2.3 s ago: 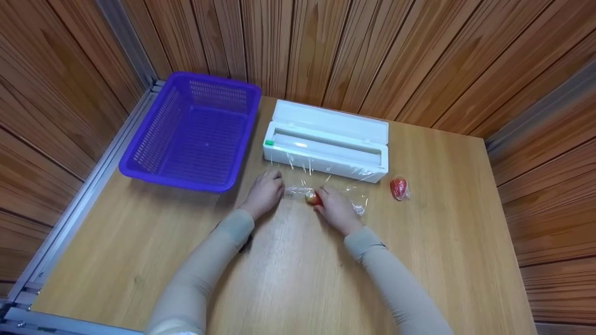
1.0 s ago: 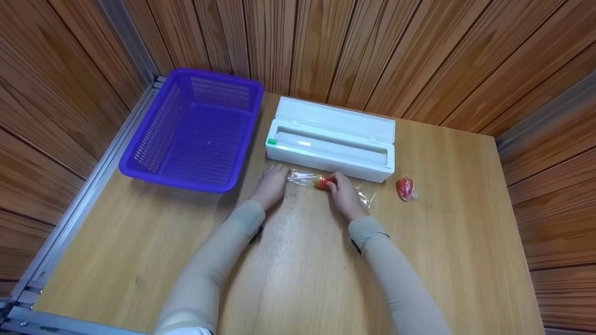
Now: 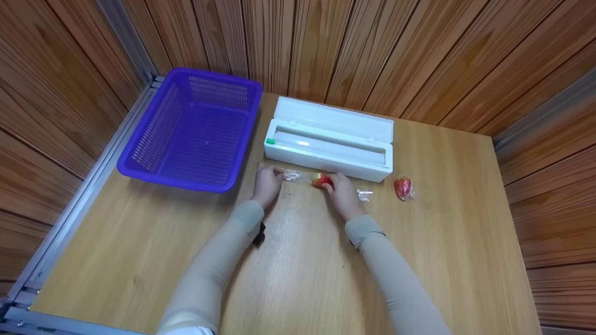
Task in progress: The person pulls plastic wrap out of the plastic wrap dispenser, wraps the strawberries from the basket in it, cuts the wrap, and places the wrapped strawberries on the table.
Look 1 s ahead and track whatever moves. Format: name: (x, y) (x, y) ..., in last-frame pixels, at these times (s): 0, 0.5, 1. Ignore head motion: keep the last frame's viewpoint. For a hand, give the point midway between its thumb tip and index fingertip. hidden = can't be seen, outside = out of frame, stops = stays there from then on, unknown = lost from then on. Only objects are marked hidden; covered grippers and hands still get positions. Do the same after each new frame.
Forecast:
left hand: (287, 174) (276, 170) (280, 143)

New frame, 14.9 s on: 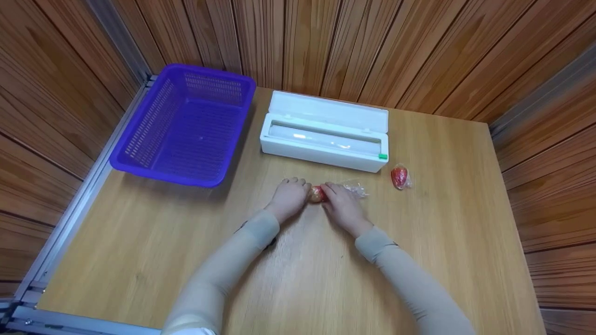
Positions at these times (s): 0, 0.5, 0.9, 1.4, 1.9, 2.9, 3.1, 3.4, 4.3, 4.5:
red strawberry: (319, 195) (320, 191) (327, 182) (323, 183) (325, 184) (332, 192) (326, 185) (329, 188) (329, 195) (332, 197)
clear plastic wrap sheet: (332, 191) (325, 191) (325, 182) (323, 183) (325, 183) (332, 191) (327, 183) (330, 186) (329, 194) (332, 196)
left hand: (314, 191) (310, 189) (317, 185) (319, 183) (321, 185) (331, 192) (329, 189) (331, 192) (335, 195) (337, 198)
right hand: (326, 194) (327, 190) (333, 183) (329, 184) (343, 180) (349, 182) (350, 186) (346, 189) (344, 196) (347, 198)

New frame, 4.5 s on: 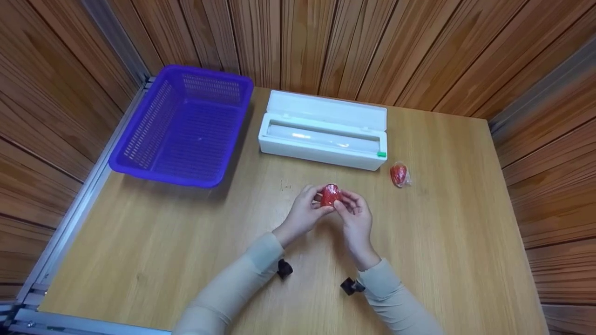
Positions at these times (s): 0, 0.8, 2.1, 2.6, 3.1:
red strawberry: (331, 195) (384, 210) (419, 194) (418, 194) hidden
clear plastic wrap sheet: (331, 195) (384, 209) (419, 193) (418, 193) hidden
left hand: (336, 197) (386, 212) (415, 213) (418, 208) unknown
right hand: (345, 196) (398, 208) (429, 189) (431, 191) unknown

